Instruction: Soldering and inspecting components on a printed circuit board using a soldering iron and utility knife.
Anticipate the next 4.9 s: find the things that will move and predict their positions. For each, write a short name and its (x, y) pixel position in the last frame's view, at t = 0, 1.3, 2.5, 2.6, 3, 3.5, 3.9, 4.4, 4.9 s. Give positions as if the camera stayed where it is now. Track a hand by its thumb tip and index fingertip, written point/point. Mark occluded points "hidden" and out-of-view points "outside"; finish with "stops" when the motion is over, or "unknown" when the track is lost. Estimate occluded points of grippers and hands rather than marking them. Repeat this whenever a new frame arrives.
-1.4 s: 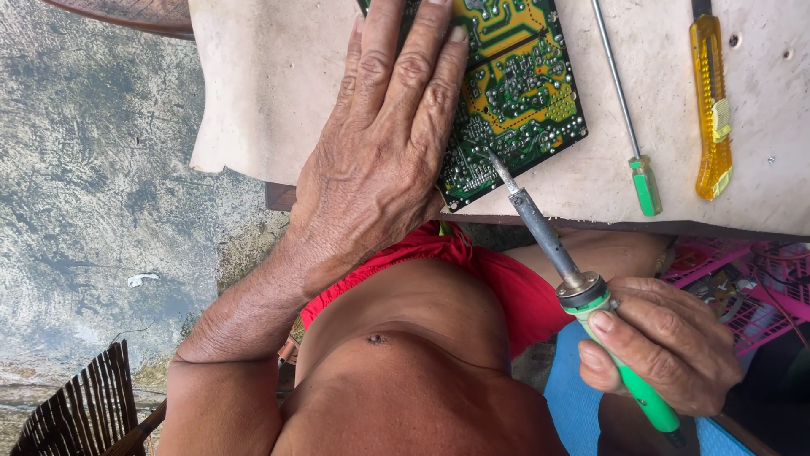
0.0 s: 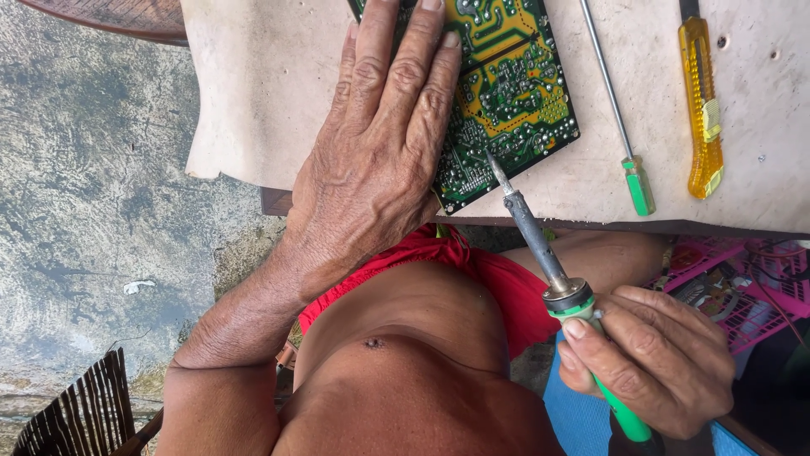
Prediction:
green-handled soldering iron: (568, 299) (568, 293) (581, 291) (578, 290) (587, 292) (593, 295) (592, 285) (611, 266) (611, 262)
left hand: (426, 127)/(452, 40) (428, 131)/(452, 40) (420, 145)/(447, 40) (420, 133)/(446, 40) (424, 128)/(445, 42) (422, 130)/(448, 44) (425, 128)/(450, 42) (417, 129)/(449, 43) (414, 151)/(452, 43)
right hand: (572, 345)/(569, 325) (575, 342)/(572, 319) (588, 341)/(589, 318) (588, 341)/(588, 318) (598, 348)/(595, 319) (601, 346)/(598, 320) (603, 338)/(606, 312) (622, 322)/(633, 289) (616, 308)/(629, 288)

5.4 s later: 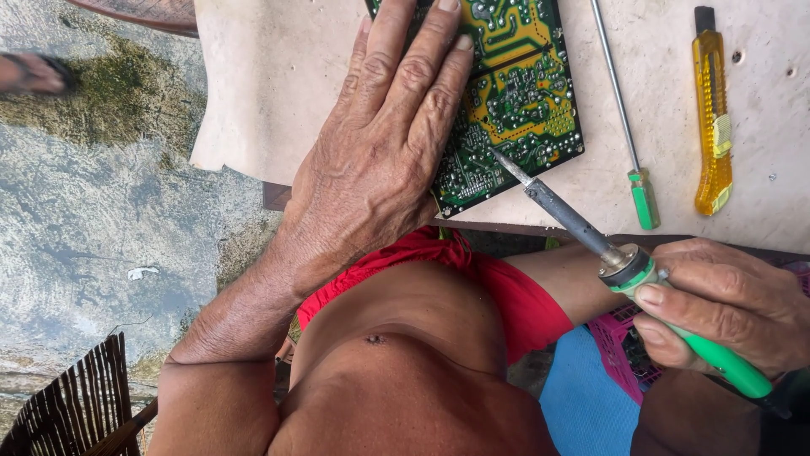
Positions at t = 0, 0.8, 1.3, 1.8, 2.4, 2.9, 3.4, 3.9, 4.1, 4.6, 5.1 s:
green-handled soldering iron: (626, 269) (607, 265) (615, 274) (612, 276) (590, 290) (592, 294) (586, 303) (583, 303) stops
right hand: (640, 321)/(647, 292) (607, 315)/(627, 293) (616, 328)/(634, 298) (607, 332)/(626, 301) (597, 340)/(603, 318) (596, 355)/(607, 320) (595, 354)/(601, 328) (589, 358)/(597, 329) (585, 353)/(589, 329) stops

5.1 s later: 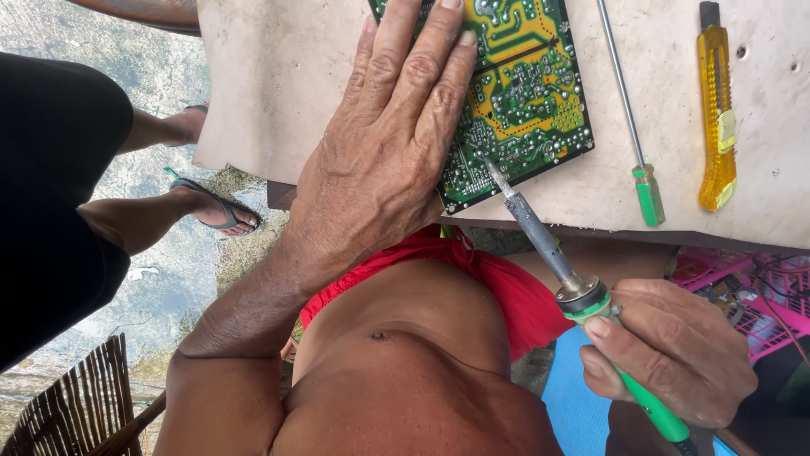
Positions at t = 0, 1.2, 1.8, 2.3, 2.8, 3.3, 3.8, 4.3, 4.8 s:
green and yellow circuit board: (504, 77) (500, 80) (494, 63) (512, 65) (519, 75) (553, 82) (514, 67) stops
green-handled soldering iron: (583, 299) (566, 303) (576, 297) (720, 332) outside (720, 402) (603, 317) (571, 312) (565, 315)
left hand: (437, 126)/(470, 40) (437, 138)/(468, 44) (429, 181)/(471, 38) (466, 166)/(488, 39) (513, 193)/(495, 51) (534, 215)/(528, 68) (452, 158)/(507, 48) (484, 129)/(505, 27) (463, 142)/(507, 34)
right hand: (592, 353)/(594, 324) (564, 359)/(572, 330) (583, 339)/(586, 319) unknown

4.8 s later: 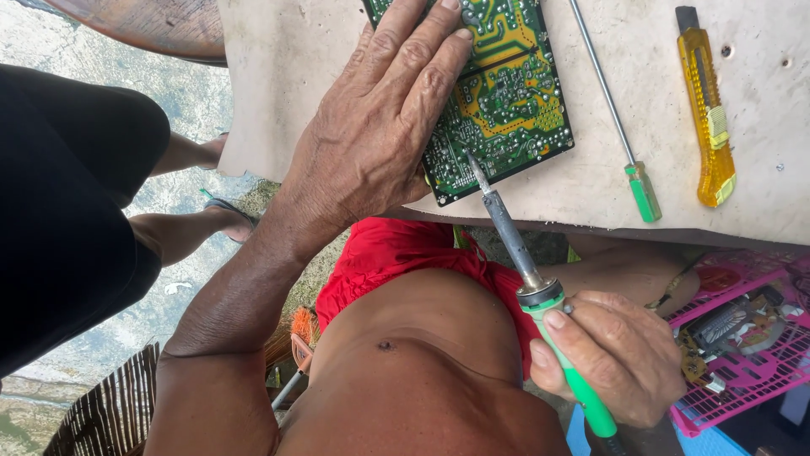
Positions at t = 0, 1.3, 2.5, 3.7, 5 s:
green-handled soldering iron: (540, 296) (538, 313) (533, 299) (540, 294) (540, 296)
right hand: (541, 345)/(553, 318) (536, 364)/(550, 335) (537, 356)/(548, 326) (543, 347)/(557, 320) (544, 344)/(557, 320)

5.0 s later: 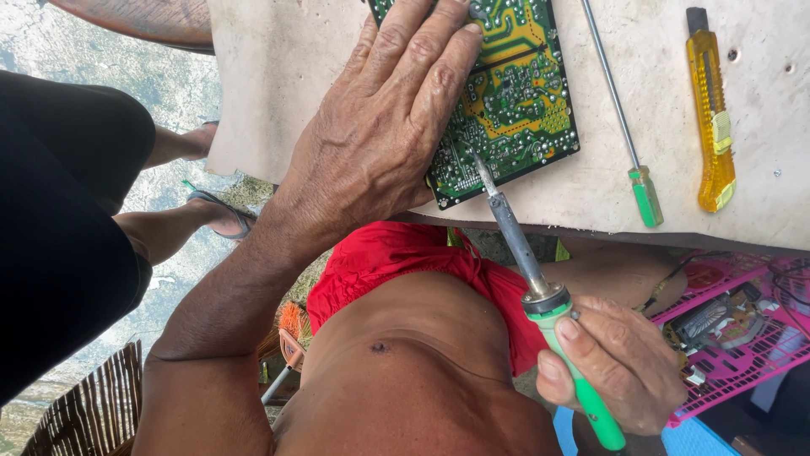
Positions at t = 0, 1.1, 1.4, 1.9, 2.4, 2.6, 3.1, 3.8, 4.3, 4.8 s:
green and yellow circuit board: (486, 73) (501, 76) (575, 152) (607, 91) (559, 55) (532, 38) (455, 47) (437, 71) (492, 44) (460, 80)
green-handled soldering iron: (547, 303) (640, 309) outside outside outside outside outside (711, 24) (725, 89) (589, 292)
left hand: (443, 129)/(475, 35) (458, 127)/(492, 59) (561, 201)/(578, 99) (580, 114)/outside (510, 62)/outside (478, 46)/outside (400, 48)/outside (388, 81)/(388, 4) (450, 134)/(421, 56) (457, 129)/(447, 62)
right hand: (550, 352)/(564, 328) (656, 349)/(601, 294) (705, 261)/outside (738, 146)/outside (725, 91)/outside (703, 64)/outside (623, 91)/(724, 64) (594, 116)/(675, 108) (619, 147)/(695, 151) (591, 342)/(621, 321)

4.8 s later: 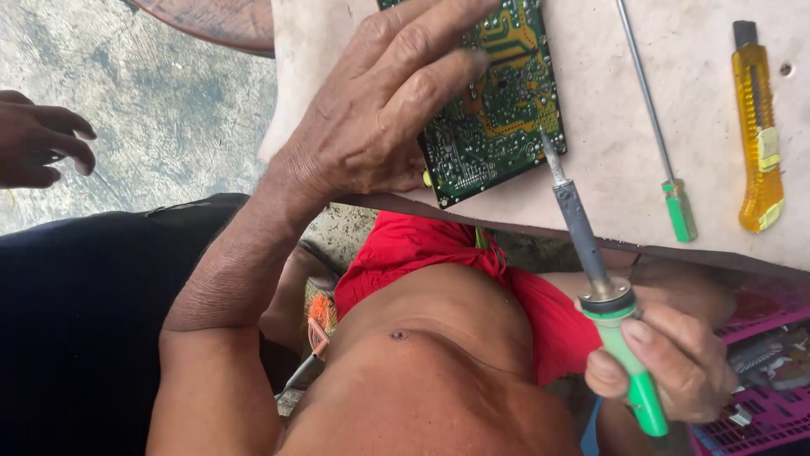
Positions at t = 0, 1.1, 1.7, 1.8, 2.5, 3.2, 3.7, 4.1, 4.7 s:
green-handled soldering iron: (607, 301) (546, 292) (554, 288) (556, 288) (553, 288) (574, 277) (578, 276) (576, 279) (562, 286)
left hand: (482, 132)/(476, 69) (471, 123)/(487, 67) (473, 126)/(485, 69) (474, 125)/(486, 69) (469, 124)/(483, 70) (462, 124)/(482, 69) (460, 124)/(481, 70) (464, 121)/(480, 72) (464, 117)/(480, 69)
right hand: (606, 352)/(638, 333) (541, 337)/(559, 315) (552, 337)/(571, 310) (555, 336)/(574, 310) (554, 334)/(571, 312) (585, 323)/(601, 293) (588, 328)/(604, 294) (588, 323)/(603, 293) (569, 332)/(584, 310)

